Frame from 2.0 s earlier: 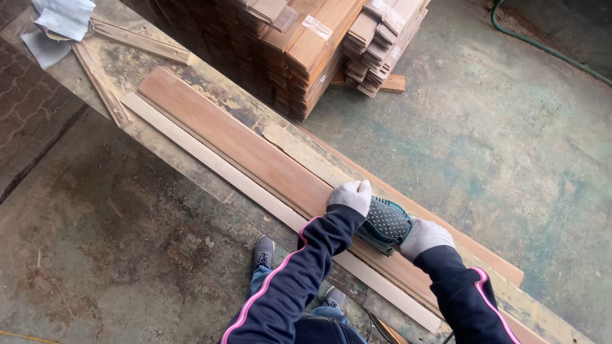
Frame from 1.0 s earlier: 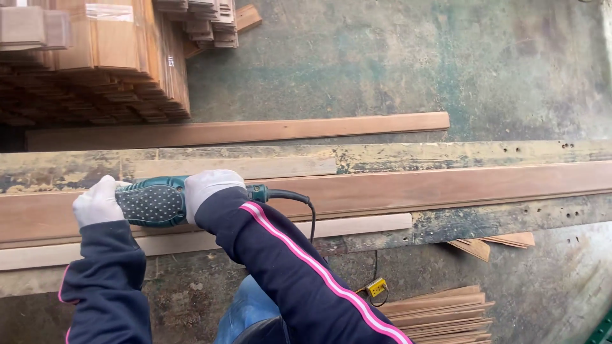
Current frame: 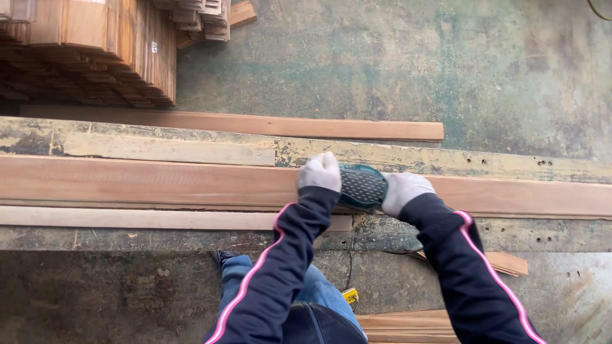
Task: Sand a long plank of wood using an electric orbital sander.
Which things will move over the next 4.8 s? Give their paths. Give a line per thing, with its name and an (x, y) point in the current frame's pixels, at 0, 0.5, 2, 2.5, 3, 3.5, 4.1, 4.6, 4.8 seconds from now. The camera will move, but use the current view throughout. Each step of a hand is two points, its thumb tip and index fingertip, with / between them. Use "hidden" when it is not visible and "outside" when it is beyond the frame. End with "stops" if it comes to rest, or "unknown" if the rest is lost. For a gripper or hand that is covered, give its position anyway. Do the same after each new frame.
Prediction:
teal and black electric sander: (361, 187) (420, 203) (244, 197) (324, 202) (247, 196) (172, 185) (286, 190) (444, 196) (471, 198)
left hand: (327, 153)/(331, 169) (391, 172)/(390, 182) (202, 168)/(215, 177) (289, 170)/(296, 178) (207, 163)/(219, 174) (128, 154)/(145, 164) (248, 157)/(256, 167) (407, 170)/(410, 182) (434, 172)/(434, 181)
right hand: (380, 197)/(381, 189) (433, 216)/(439, 205) (265, 206)/(269, 191) (335, 217)/(348, 201) (274, 199)/(279, 191) (200, 192)/(205, 184) (305, 201)/(310, 189) (458, 209)/(456, 193) (478, 212)/(477, 198)

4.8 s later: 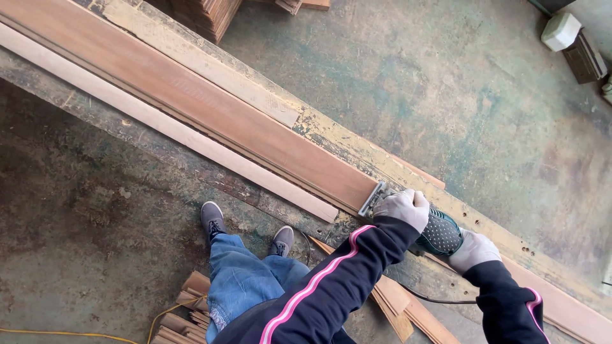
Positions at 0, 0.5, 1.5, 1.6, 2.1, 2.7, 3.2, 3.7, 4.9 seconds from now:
teal and black electric sander: (436, 231) (381, 195) (439, 238) (422, 222) (368, 177) (404, 212) (312, 163) (221, 117) (238, 103)
left hand: (415, 192)/(411, 202) (357, 154)/(357, 172) (424, 200)/(420, 211) (401, 185)/(399, 203) (342, 135)/(344, 155) (386, 173)/(384, 186) (289, 119)/(293, 132) (191, 72)/(202, 91) (202, 52)/(217, 68)
right hand: (436, 248)/(440, 238) (392, 212)/(401, 205) (443, 254)/(447, 238) (432, 238)/(435, 223) (375, 193)/(389, 187) (408, 230)/(418, 217) (318, 178)/(334, 168) (222, 129)/(246, 122) (239, 130)/(264, 116)

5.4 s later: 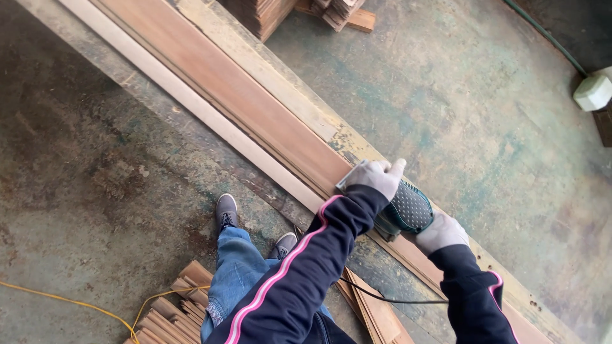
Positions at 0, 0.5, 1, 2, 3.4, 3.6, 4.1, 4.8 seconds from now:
teal and black electric sander: (405, 207) (465, 267) (411, 224) (255, 106) (457, 282) (440, 265) (443, 261) (441, 260)
left hand: (400, 159)/(390, 172) (458, 225)/(449, 234) (399, 179)/(395, 189) (230, 54)/(235, 75) (449, 240)/(440, 249) (429, 222)/(424, 236) (434, 218)/(426, 225) (430, 219)/(423, 227)
right hand: (400, 229)/(420, 222) (464, 285)/(472, 279) (412, 242)/(423, 232) (255, 128)/(280, 123) (453, 297)/(463, 286) (441, 282)/(450, 273) (449, 279)/(455, 267) (444, 277)/(448, 263)

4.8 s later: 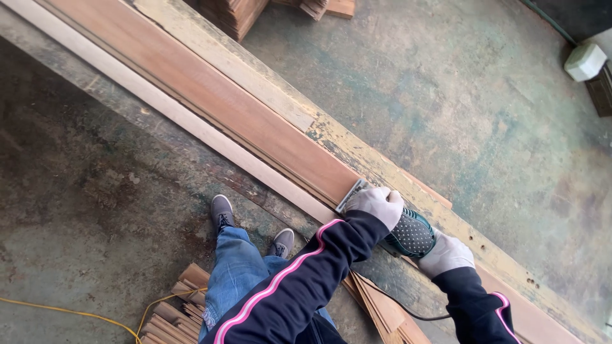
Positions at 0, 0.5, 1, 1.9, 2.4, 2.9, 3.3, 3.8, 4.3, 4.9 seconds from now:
teal and black electric sander: (409, 232) (307, 168) (222, 103) (321, 169) (457, 261) (396, 234) (355, 200) (442, 270) (345, 194) (223, 99)
left hand: (393, 191)/(389, 201) (291, 125)/(293, 135) (204, 61)/(205, 78) (309, 124)/(309, 135) (443, 215)/(436, 225) (375, 191)/(373, 205) (332, 155)/(334, 170) (422, 226)/(419, 237) (320, 151)/(324, 168) (189, 52)/(197, 74)
right hand: (414, 249)/(420, 236) (306, 184)/(325, 175) (236, 119)/(249, 116) (344, 198)/(345, 188) (452, 279)/(468, 272) (408, 255)/(414, 239) (361, 223)/(381, 212) (443, 287)/(452, 276) (350, 210)/(365, 195) (228, 124)/(254, 109)

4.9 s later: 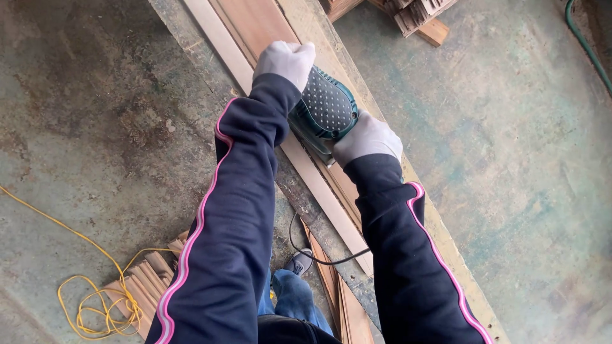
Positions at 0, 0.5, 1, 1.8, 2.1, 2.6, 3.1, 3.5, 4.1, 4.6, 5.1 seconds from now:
teal and black electric sander: (324, 107) (383, 208) (469, 324) (426, 263) (376, 199) (316, 88) (350, 154) (426, 256) (462, 320) (408, 256) (448, 318)
left hand: (307, 46)/(303, 70) (365, 150)/(364, 167) (467, 280)/(455, 287) (426, 219)/(416, 225) (367, 149)/(363, 162) (299, 26)/(296, 53) (335, 95)/(334, 107) (425, 206)/(415, 216) (475, 286)/(456, 286) (405, 209)/(393, 218) (461, 285)/(444, 282)
right hand: (324, 138)/(353, 128) (380, 229)/(401, 217) (461, 339)/(476, 330) (418, 281)/(442, 271) (375, 218)/(395, 203) (311, 123)/(344, 107) (346, 175)/(372, 166) (417, 276)/(439, 269) (460, 334)/(469, 319) (414, 281)/(427, 268) (445, 333)/(456, 322)

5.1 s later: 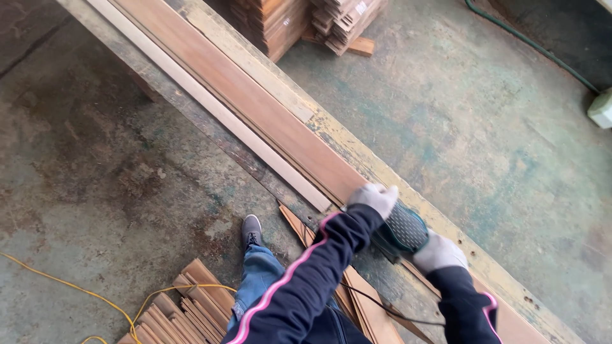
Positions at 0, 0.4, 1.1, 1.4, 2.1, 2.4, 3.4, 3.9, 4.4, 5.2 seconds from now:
teal and black electric sander: (401, 230) (430, 259) (319, 164) (269, 121) (201, 38) (168, 20) (259, 104) (242, 87) (177, 17) outside
left hand: (393, 186)/(387, 197) (424, 218)/(417, 226) (301, 115)/(303, 130) (255, 72)/(261, 88) (197, 1)/(203, 20) (169, 8)/(169, 9) (259, 72)/(255, 88) (237, 47)/(236, 65) outside/(179, 3) outside
right hand: (404, 247)/(417, 240) (423, 269)/(440, 263) (318, 187)/(340, 184) (263, 138)/(290, 138) (198, 46)/(221, 48) (173, 26)/(185, 32) (263, 111)/(273, 110) (248, 104)/(263, 106) (180, 21)/(196, 27) outside

